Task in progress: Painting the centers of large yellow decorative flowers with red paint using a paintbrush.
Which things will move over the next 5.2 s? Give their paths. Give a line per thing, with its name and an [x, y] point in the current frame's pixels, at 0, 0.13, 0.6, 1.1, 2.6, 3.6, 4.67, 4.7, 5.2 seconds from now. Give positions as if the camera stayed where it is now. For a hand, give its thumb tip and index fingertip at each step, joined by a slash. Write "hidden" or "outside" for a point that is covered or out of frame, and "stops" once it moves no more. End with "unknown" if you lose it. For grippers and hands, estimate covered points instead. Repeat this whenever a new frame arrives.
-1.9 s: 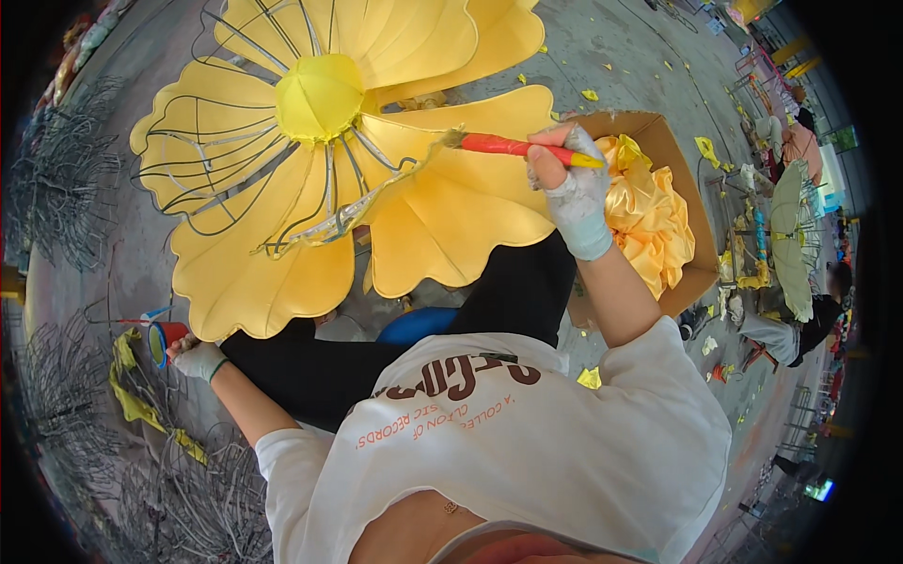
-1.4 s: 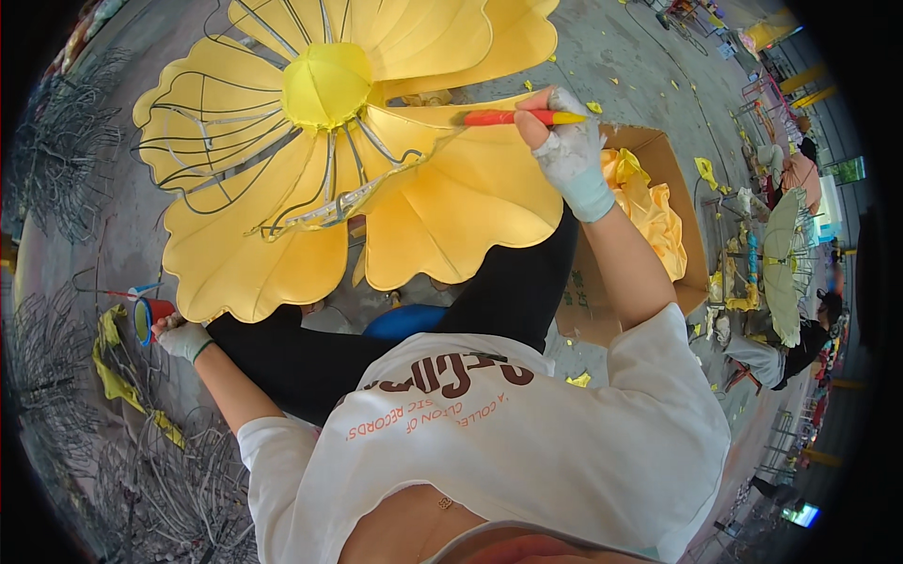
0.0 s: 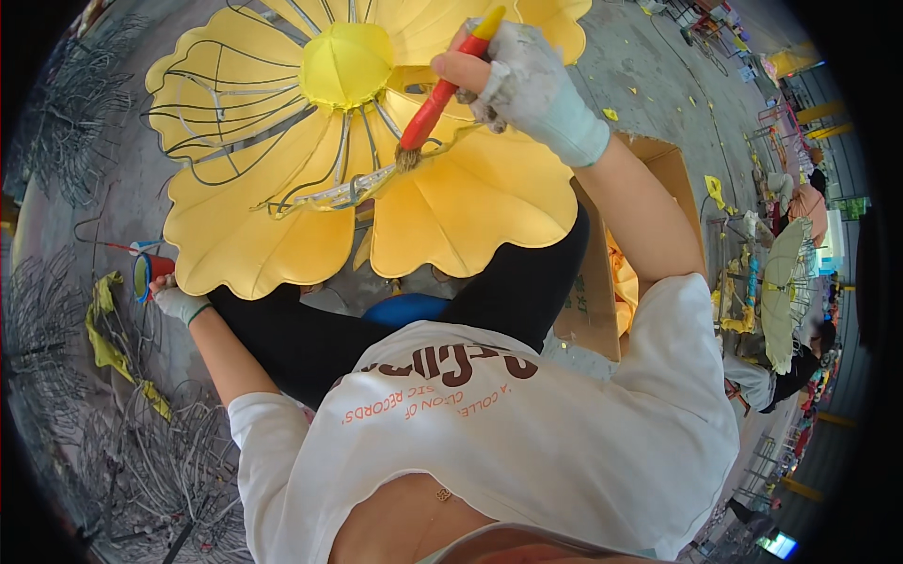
red paintbrush with yellow tip: [446, 87] [449, 48] [450, 80] [437, 73] [466, 94] [386, 120] [85, 176] [71, 195] [163, 287]
red cup with blue rim: [154, 272] [155, 273] [153, 267] [155, 273] [154, 274] [154, 271] [88, 295] [90, 290] [182, 270]
left hand: [149, 282]/[158, 286] [148, 282]/[158, 285] [150, 279]/[159, 279] [152, 282]/[162, 284] [150, 289]/[161, 290] [154, 285]/[165, 286] [103, 313]/[124, 314] [103, 313]/[127, 314] [221, 305]/[257, 310]
right hand: [453, 66]/[469, 77] [441, 40]/[454, 56] [445, 43]/[462, 70] [435, 31]/[455, 46] [458, 52]/[473, 68] [375, 85]/[391, 99] [73, 149]/[68, 123] [58, 189]/[49, 160] [182, 274]/[162, 266]

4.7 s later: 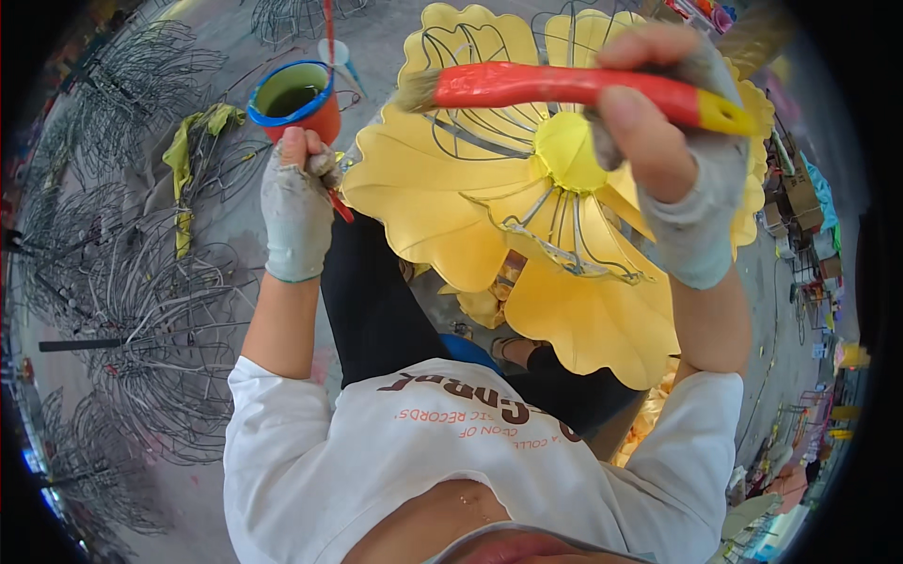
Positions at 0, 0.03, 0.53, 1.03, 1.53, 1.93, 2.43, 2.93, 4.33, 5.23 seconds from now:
red paintbrush with yellow tip: [571, 86] [566, 83] [465, 197] [536, 205] [528, 197] [528, 176] [546, 211] [616, 177] [603, 196] [613, 200]
red cup with blue rim: [296, 104] [311, 104] [429, 188] [458, 195] [463, 202] [466, 201] [469, 191] [454, 174] [279, 143] [288, 140]
left hand: [292, 131]/[312, 155] [300, 133]/[321, 159] [437, 245]/[449, 273] [461, 245]/[470, 272] [463, 250]/[468, 280] [468, 254]/[473, 280] [458, 238]/[470, 270] [430, 209]/[444, 247] [283, 155]/[292, 166] [286, 152]/[297, 163]
right hand: [610, 77]/[601, 45] [577, 70]/[571, 33] [491, 207]/[484, 185] [536, 226]/[538, 197] [552, 216]/[540, 189] [522, 186]/[520, 168] [589, 191]/[565, 200] [673, 194]/[662, 210] [606, 198]/[610, 195] [619, 196]/[623, 201]

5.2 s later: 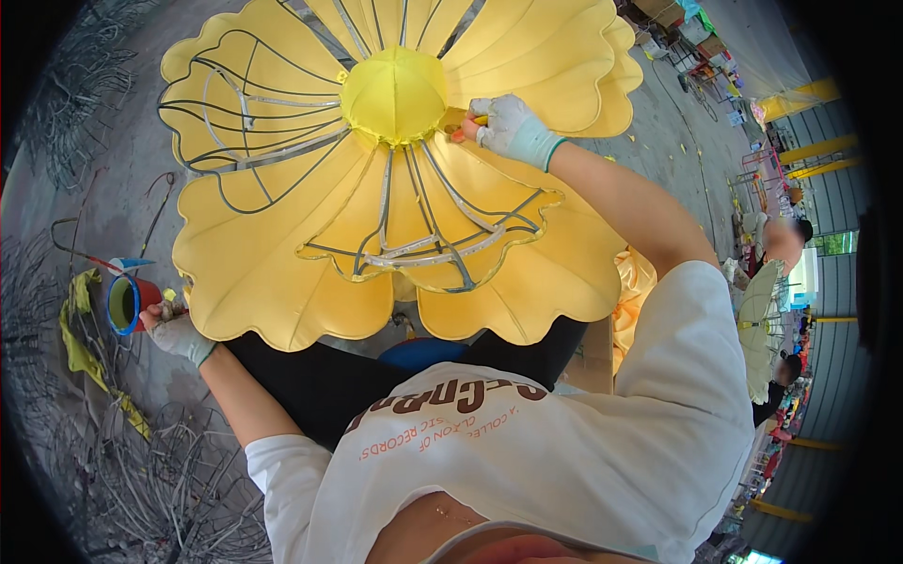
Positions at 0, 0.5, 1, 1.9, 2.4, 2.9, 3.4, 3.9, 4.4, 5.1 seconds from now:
red paintbrush with yellow tip: [466, 128] [495, 143] [509, 118] [471, 104] [479, 130] [545, 107] [544, 138] [567, 141] [570, 147] [626, 150]
red cup with blue rim: [133, 302] [134, 298] [135, 295] [135, 288] [139, 285] [136, 291] [139, 284] stops
left hand: [140, 313]/[155, 315] [138, 308]/[152, 311] [139, 305]/[154, 307] [142, 299]/[155, 303] [143, 297]/[155, 303] [141, 298]/[154, 302] [144, 293]/[157, 301] stops
right hand: [470, 121]/[478, 122] [492, 118]/[502, 123] [517, 87]/[518, 102] [490, 79]/[487, 95] [479, 117]/[487, 118] [558, 86]/[563, 99] [546, 120]/[553, 134] [573, 121]/[577, 137] [587, 113]/[587, 132] [661, 137]/[651, 157]

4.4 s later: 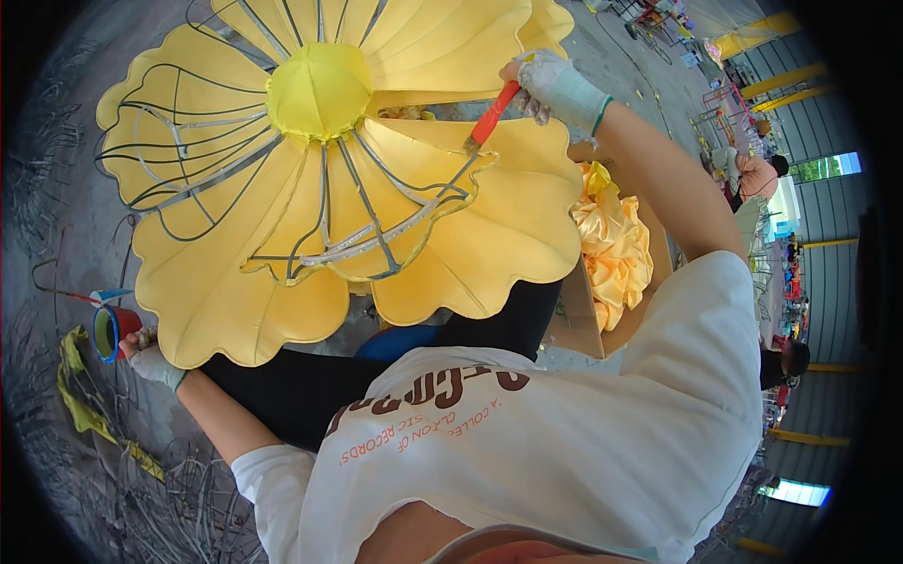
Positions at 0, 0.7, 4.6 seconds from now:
red paintbrush with yellow tip: [499, 106] [558, 97] [536, 132]
right hand: [511, 68]/[515, 88] [595, 76]/[587, 100] [549, 111]/[551, 117]

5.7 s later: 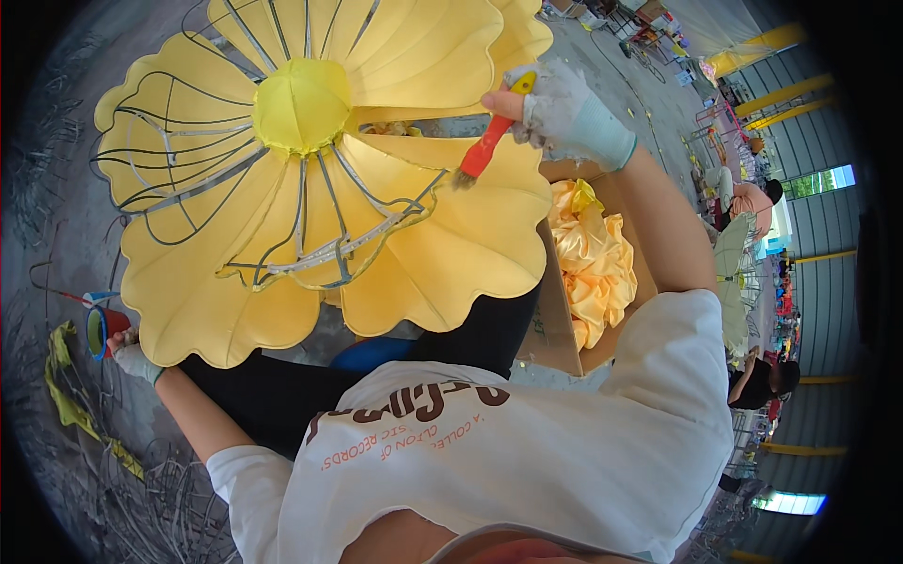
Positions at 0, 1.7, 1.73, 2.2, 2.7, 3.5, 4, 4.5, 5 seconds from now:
red paintbrush with yellow tip: [494, 133] [513, 126] [506, 123] [479, 128] [499, 132] [500, 116] [426, 123] [358, 101] [353, 124]
right hand: [500, 93]/[516, 120] [518, 103]/[521, 114] [519, 101]/[520, 112] [509, 84]/[514, 97] [503, 104]/[508, 112] [501, 89]/[507, 98] [418, 99]/[426, 101] [358, 98]/[363, 100] [363, 123]/[363, 115]

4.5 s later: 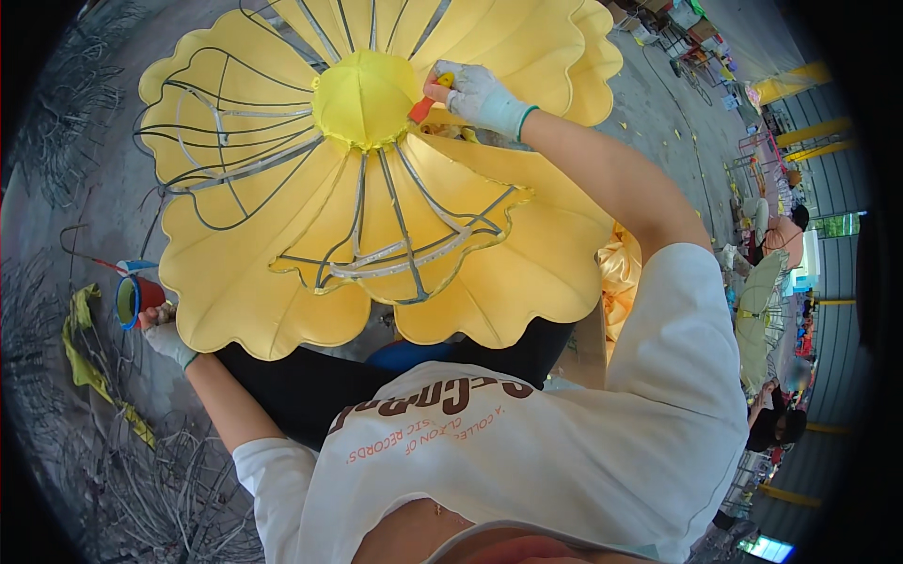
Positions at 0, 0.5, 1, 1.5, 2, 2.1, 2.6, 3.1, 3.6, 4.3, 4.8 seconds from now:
red paintbrush with yellow tip: [429, 102] [423, 125] [408, 134] [396, 138] [54, 372] [65, 381] [94, 366] [103, 268] [91, 293] [92, 255] [205, 102]
red cup with blue rim: [138, 299] [139, 296] [138, 298] [128, 314] [106, 343] [107, 349] [123, 357] [113, 349] [114, 321] [101, 336] [92, 327]
left hand: [141, 309]/[152, 317] [141, 310]/[153, 318] [143, 313]/[154, 321] [138, 319]/[151, 325] [125, 359]/[149, 352] [131, 367]/[154, 359] [153, 376]/[179, 370] [139, 368]/[167, 363] [140, 345]/[174, 340] [126, 355]/[158, 353] [115, 351]/[142, 355]
right hand: [430, 98]/[433, 100] [434, 125]/[434, 117] [417, 145]/[407, 137] [405, 145]/[397, 136] [73, 372]/[55, 368] [74, 391]/[66, 376] [93, 371]/[93, 356] [119, 223]/[113, 235] [84, 295]/[88, 273] [92, 206]/[103, 213] [255, 49]/[261, 72]

